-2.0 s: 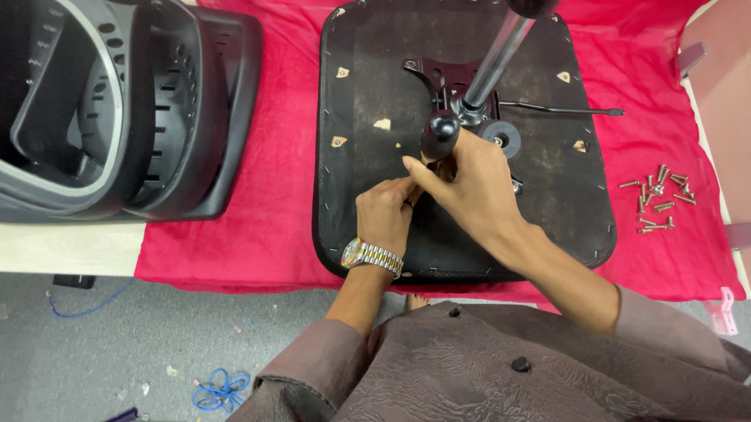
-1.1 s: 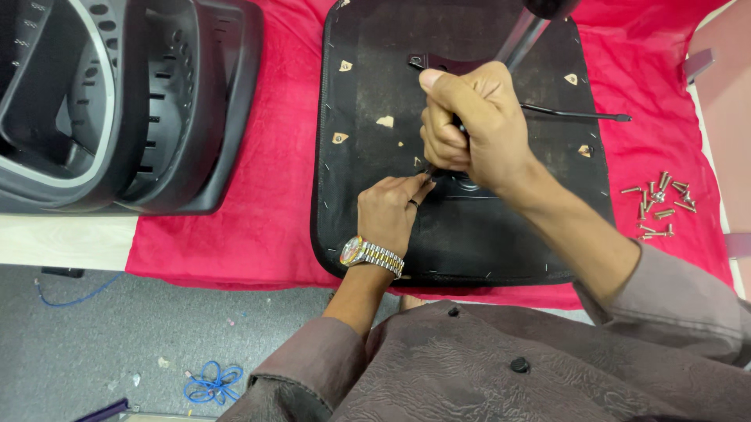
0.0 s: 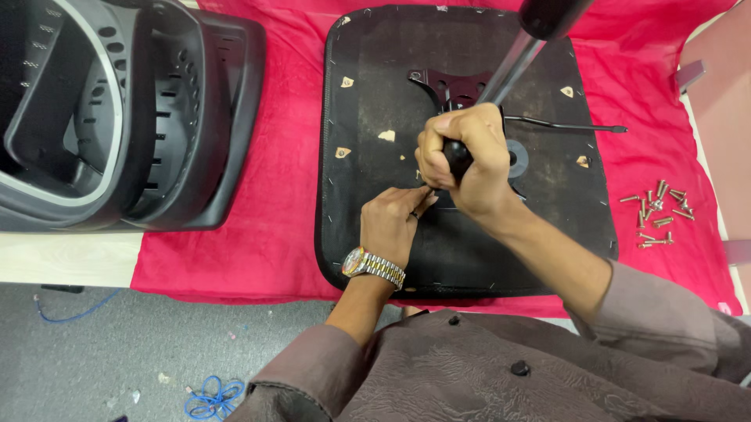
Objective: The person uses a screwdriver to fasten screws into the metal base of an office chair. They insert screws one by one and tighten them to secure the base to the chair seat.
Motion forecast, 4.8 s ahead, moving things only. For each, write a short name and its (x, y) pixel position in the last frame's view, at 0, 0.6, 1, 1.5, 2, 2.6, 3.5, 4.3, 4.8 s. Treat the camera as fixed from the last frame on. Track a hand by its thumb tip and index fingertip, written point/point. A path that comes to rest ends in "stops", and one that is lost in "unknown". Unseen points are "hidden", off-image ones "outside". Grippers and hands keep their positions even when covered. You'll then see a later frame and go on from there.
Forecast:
black-handled screwdriver: (452, 164) (437, 144) (446, 148) (457, 143) (484, 151) (479, 141) (474, 151) (464, 139) (454, 141)
left hand: (433, 195)/(427, 191) (431, 194)/(427, 188) (432, 195)/(425, 188) (447, 131)/(442, 104) (487, 99)/(499, 144) (504, 96)/(480, 146) (487, 99)/(485, 136) (489, 101)/(472, 143) (389, 130)/(418, 139)
right hand: (447, 125)/(451, 172) (425, 143)/(420, 132) (435, 171)/(427, 159) (441, 180)/(434, 162) (454, 197)/(460, 195) (439, 181)/(448, 177) (466, 190)/(464, 184) (444, 182)/(444, 176) (428, 170)/(447, 181)

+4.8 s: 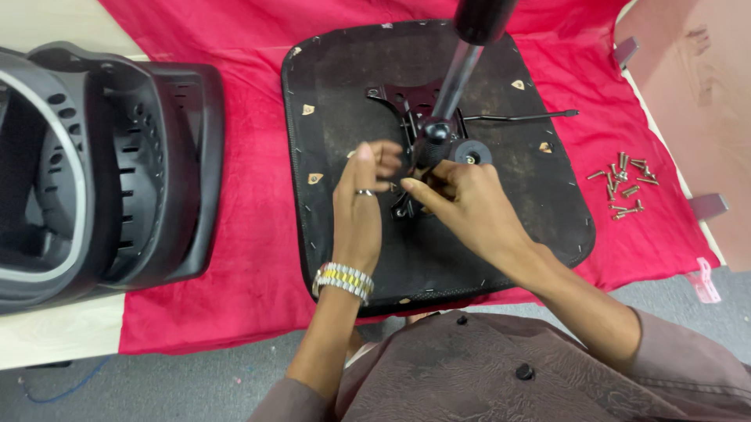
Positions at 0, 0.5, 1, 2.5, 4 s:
black-handled screwdriver: (429, 152) (434, 166) (423, 171) (434, 158) (449, 170)
left hand: (365, 151)/(395, 155) (405, 216)/(401, 213) (410, 214)/(405, 214) (463, 168)/(448, 176) (470, 166)/(465, 166)
right hand: (408, 185)/(428, 192) (418, 192)/(453, 184) (407, 128)/(418, 143) (384, 124)/(442, 165) (438, 78)/(455, 152)

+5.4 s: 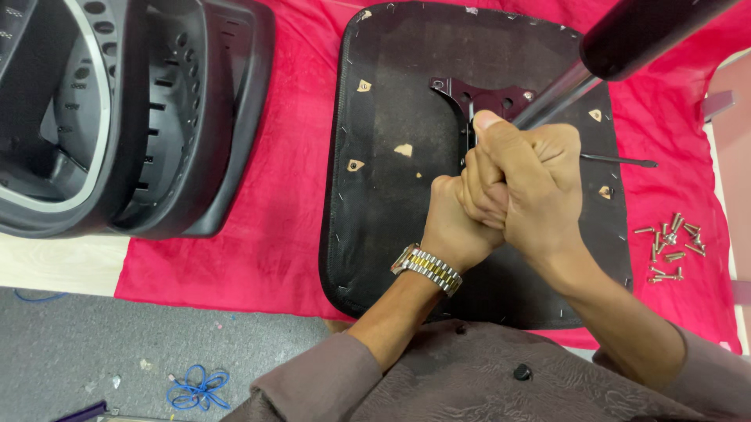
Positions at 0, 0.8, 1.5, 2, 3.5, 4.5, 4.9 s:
black-handled screwdriver: (499, 199) (498, 172) (500, 191) (502, 182) (496, 182) (503, 197) (506, 215)
left hand: (512, 210)/(492, 212) (516, 201)/(510, 176) (507, 198)/(505, 191) (515, 198)/(508, 189) (510, 169)/(494, 191) (515, 213)/(495, 219) (516, 225)/(505, 226)
right hand: (494, 119)/(517, 200) (461, 124)/(528, 181) (449, 153)/(532, 199) (474, 122)/(533, 185) (449, 163)/(519, 186) (509, 122)/(534, 195) (521, 117)/(542, 197)

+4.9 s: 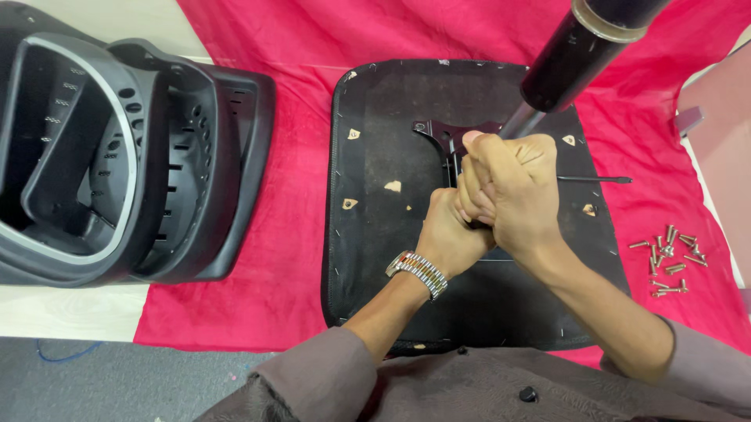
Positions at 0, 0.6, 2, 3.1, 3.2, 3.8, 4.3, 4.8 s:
black-handled screwdriver: (483, 217) (484, 219) (463, 182) (472, 199) (481, 204) (625, 171) (576, 233) (565, 234)
left hand: (500, 229)/(490, 231) (506, 194)/(489, 207) (506, 207)/(493, 216) (504, 220)/(502, 216) (506, 214)/(497, 215) (440, 248)/(434, 227) (444, 256)/(436, 231) (436, 232)/(433, 228)
right hand: (475, 133)/(501, 194) (451, 149)/(511, 203) (459, 142)/(512, 186) (493, 126)/(522, 190) (497, 128)/(516, 194) (747, 142)/(729, 168) (651, 223)/(641, 242) (579, 220)/(581, 222)

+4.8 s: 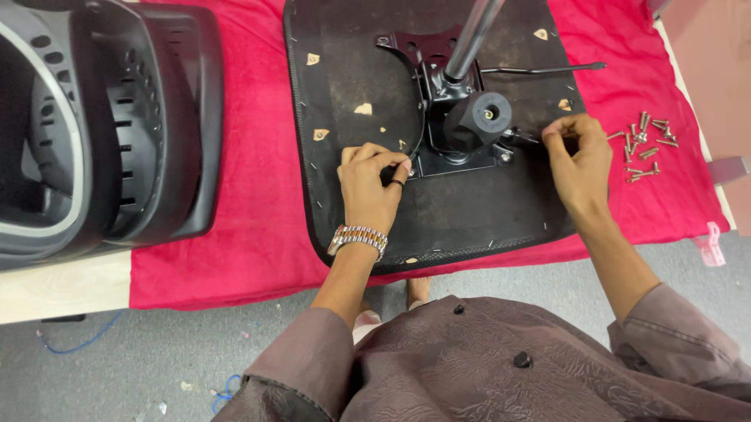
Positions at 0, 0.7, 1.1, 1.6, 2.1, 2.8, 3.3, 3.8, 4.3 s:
silver screw: hidden hidden (635, 139) (604, 140) (626, 40) (558, 45) (507, 79) (431, 76) (510, 106)
left hand: (409, 164)/(405, 160) (410, 166)/(404, 165) (412, 166)/(405, 164) (413, 167)/(404, 166) (413, 167)/(405, 165) (414, 170)/(405, 169) (418, 151)/(404, 160) (398, 80)/(390, 52) (392, 93)/(383, 67)
right hand: (552, 131)/(554, 133) (613, 156)/(628, 147) (618, 146)/(617, 146) (601, 138)/(603, 137) (613, 58)/(661, 25) (549, 60)/(583, 32) (510, 70)/(524, 61) (430, 76)/(438, 62) (524, 97)/(524, 85)

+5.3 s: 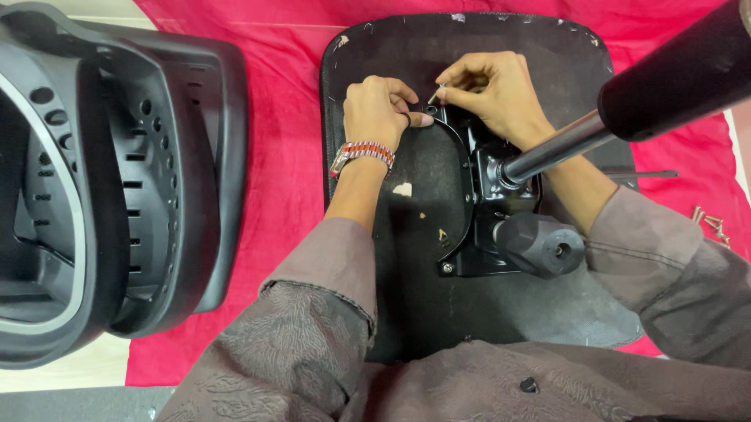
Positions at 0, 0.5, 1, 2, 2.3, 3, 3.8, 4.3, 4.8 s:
black-handled screwdriver: hidden hidden hidden (598, 229) (696, 172) (579, 53) (526, 76) (528, 74) (533, 72)
silver screw: (435, 94) (432, 106) (432, 109) (432, 96) (433, 95) (430, 99) stops
left hand: (427, 123)/(412, 100) (430, 118)/(409, 100) (431, 121)/(416, 101) (433, 91)/(422, 92) (437, 106)/(429, 99) (432, 109)/(429, 100) (433, 107)/(433, 103) (432, 107)/(430, 103) (429, 104)/(426, 103)
right hand: (442, 89)/(442, 79) (438, 104)/(438, 97) (457, 87)/(449, 70) (599, 254)/(592, 222) (709, 156)/(717, 135) (560, 61)/(564, 61) (510, 72)/(509, 73) (514, 71)/(515, 66) (517, 70)/(522, 64)

